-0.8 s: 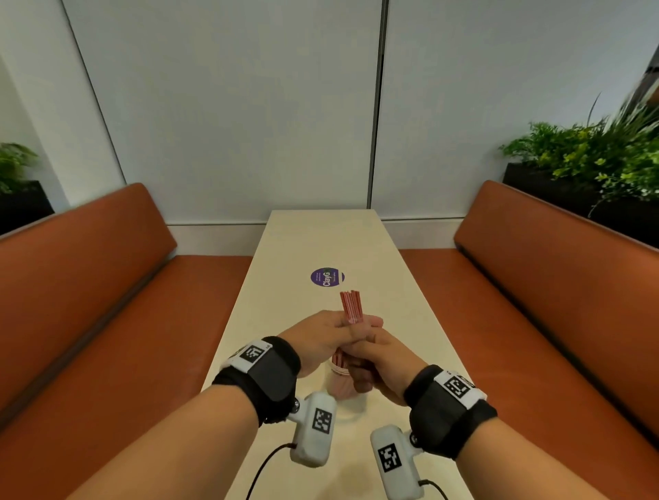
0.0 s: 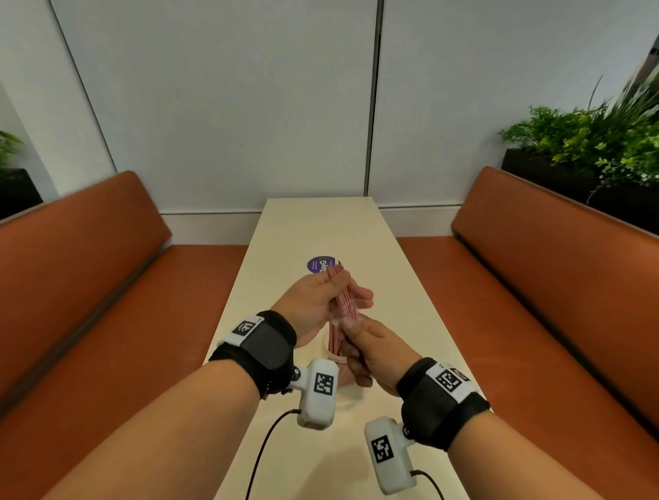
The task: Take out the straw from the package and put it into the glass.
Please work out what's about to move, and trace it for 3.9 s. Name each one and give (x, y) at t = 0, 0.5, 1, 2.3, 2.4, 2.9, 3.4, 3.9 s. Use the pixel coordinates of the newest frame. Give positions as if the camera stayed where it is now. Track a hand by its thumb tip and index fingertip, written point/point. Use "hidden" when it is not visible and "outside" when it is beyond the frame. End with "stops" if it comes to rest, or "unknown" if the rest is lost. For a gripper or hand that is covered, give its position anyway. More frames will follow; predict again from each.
bunch of red striped straws: (344, 296) (319, 299) (343, 337) hidden hidden hidden hidden hidden
single red straw: hidden (381, 312) (370, 316) (355, 299) (342, 289) hidden hidden hidden
clear plastic straw package: (351, 325) (384, 326) (372, 331) (371, 324) (383, 329) (381, 331) (330, 333) (309, 396)
left hand: (345, 273)/(360, 292) (319, 274)/(327, 285) (351, 322)/(353, 331) (342, 266)/(348, 269) (326, 255)/(333, 258) (349, 304)/(345, 294) (319, 302)/(325, 314) (309, 367)/(306, 381)
right hand: (342, 315)/(347, 339) (365, 323)/(375, 332) (355, 329)/(362, 330) (367, 328)/(364, 345) (381, 339)/(373, 348) (371, 339)/(361, 344) (321, 346)/(308, 366) (332, 364)/(364, 333)

